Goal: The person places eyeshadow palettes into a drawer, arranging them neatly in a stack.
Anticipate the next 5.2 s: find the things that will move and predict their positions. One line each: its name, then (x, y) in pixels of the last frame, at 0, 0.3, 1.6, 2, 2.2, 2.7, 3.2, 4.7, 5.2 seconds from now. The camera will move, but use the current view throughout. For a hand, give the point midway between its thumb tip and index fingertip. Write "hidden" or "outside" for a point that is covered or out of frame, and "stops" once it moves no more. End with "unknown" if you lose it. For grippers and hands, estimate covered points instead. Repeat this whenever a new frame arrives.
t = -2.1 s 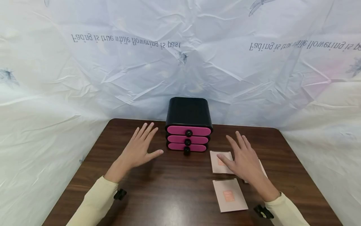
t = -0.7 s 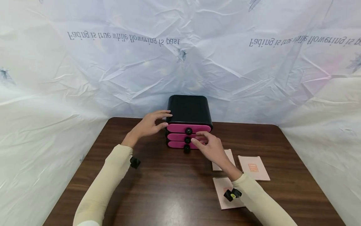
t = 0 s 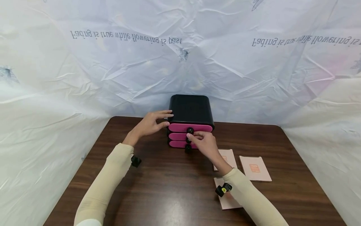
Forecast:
pink drawer with black knob: (191, 128) (191, 128) (191, 135) (191, 138) (190, 139) (191, 142) stops
right hand: (190, 135) (190, 134) (190, 149) (189, 154) (190, 159) (190, 166) (189, 171) (236, 173) (255, 166)

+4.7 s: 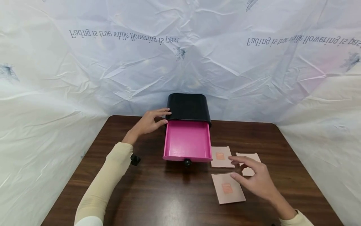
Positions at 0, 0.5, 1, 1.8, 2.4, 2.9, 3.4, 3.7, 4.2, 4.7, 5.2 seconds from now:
pale pink square eyeshadow palette: (251, 164) (251, 164) (251, 164) (251, 164) (251, 164) (251, 163) (251, 161) (252, 157) (248, 146) (234, 140) (210, 134)
right hand: (232, 168) (251, 161) (255, 160) (258, 163) (257, 166) (258, 165) (259, 162) (259, 158) (255, 148) (240, 142) (217, 136)

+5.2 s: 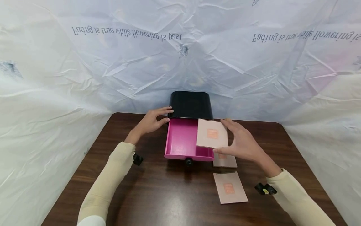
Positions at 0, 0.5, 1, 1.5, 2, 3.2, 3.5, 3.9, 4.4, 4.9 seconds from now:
pale pink square eyeshadow palette: (213, 134) (195, 133) (188, 136) (185, 138) (184, 138) (185, 144) stops
right hand: (219, 135) (201, 134) (194, 136) (191, 138) (190, 138) (211, 133) (230, 143) (240, 161) (237, 181) (238, 186)

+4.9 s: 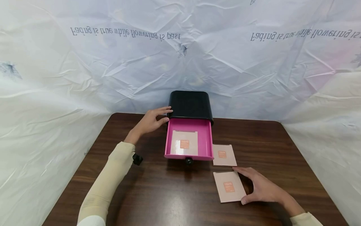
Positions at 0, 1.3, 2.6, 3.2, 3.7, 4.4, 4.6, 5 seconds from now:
pale pink square eyeshadow palette: (230, 187) (232, 180) (220, 140) (196, 135) (184, 138) (182, 143) stops
right hand: (238, 185) (241, 181) (230, 142) (205, 135) (192, 138) (191, 140) (192, 138) (207, 134)

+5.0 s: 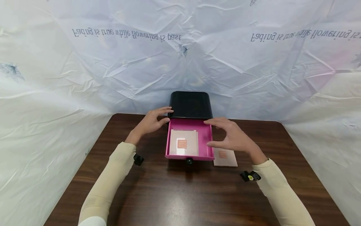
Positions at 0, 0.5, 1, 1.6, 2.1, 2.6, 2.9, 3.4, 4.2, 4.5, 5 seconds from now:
pale pink square eyeshadow palette: (224, 156) (224, 156) (224, 156) (224, 156) (224, 156) (224, 156) (225, 156) (228, 151) (233, 139) (228, 136) (214, 135)
right hand: (208, 135) (228, 135) (231, 146) (230, 153) (230, 157) (231, 158) (233, 158) (237, 154) (242, 141) (237, 139) (224, 137)

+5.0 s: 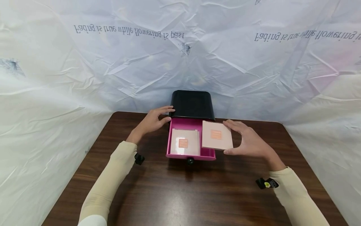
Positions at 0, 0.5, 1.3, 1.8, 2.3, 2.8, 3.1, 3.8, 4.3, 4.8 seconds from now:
pale pink square eyeshadow palette: (217, 135) (200, 136) (186, 137) (185, 138) stops
right hand: (226, 137) (208, 138) (194, 138) (193, 140) (196, 136) (205, 143) (205, 155) (191, 178) (188, 170) (189, 166)

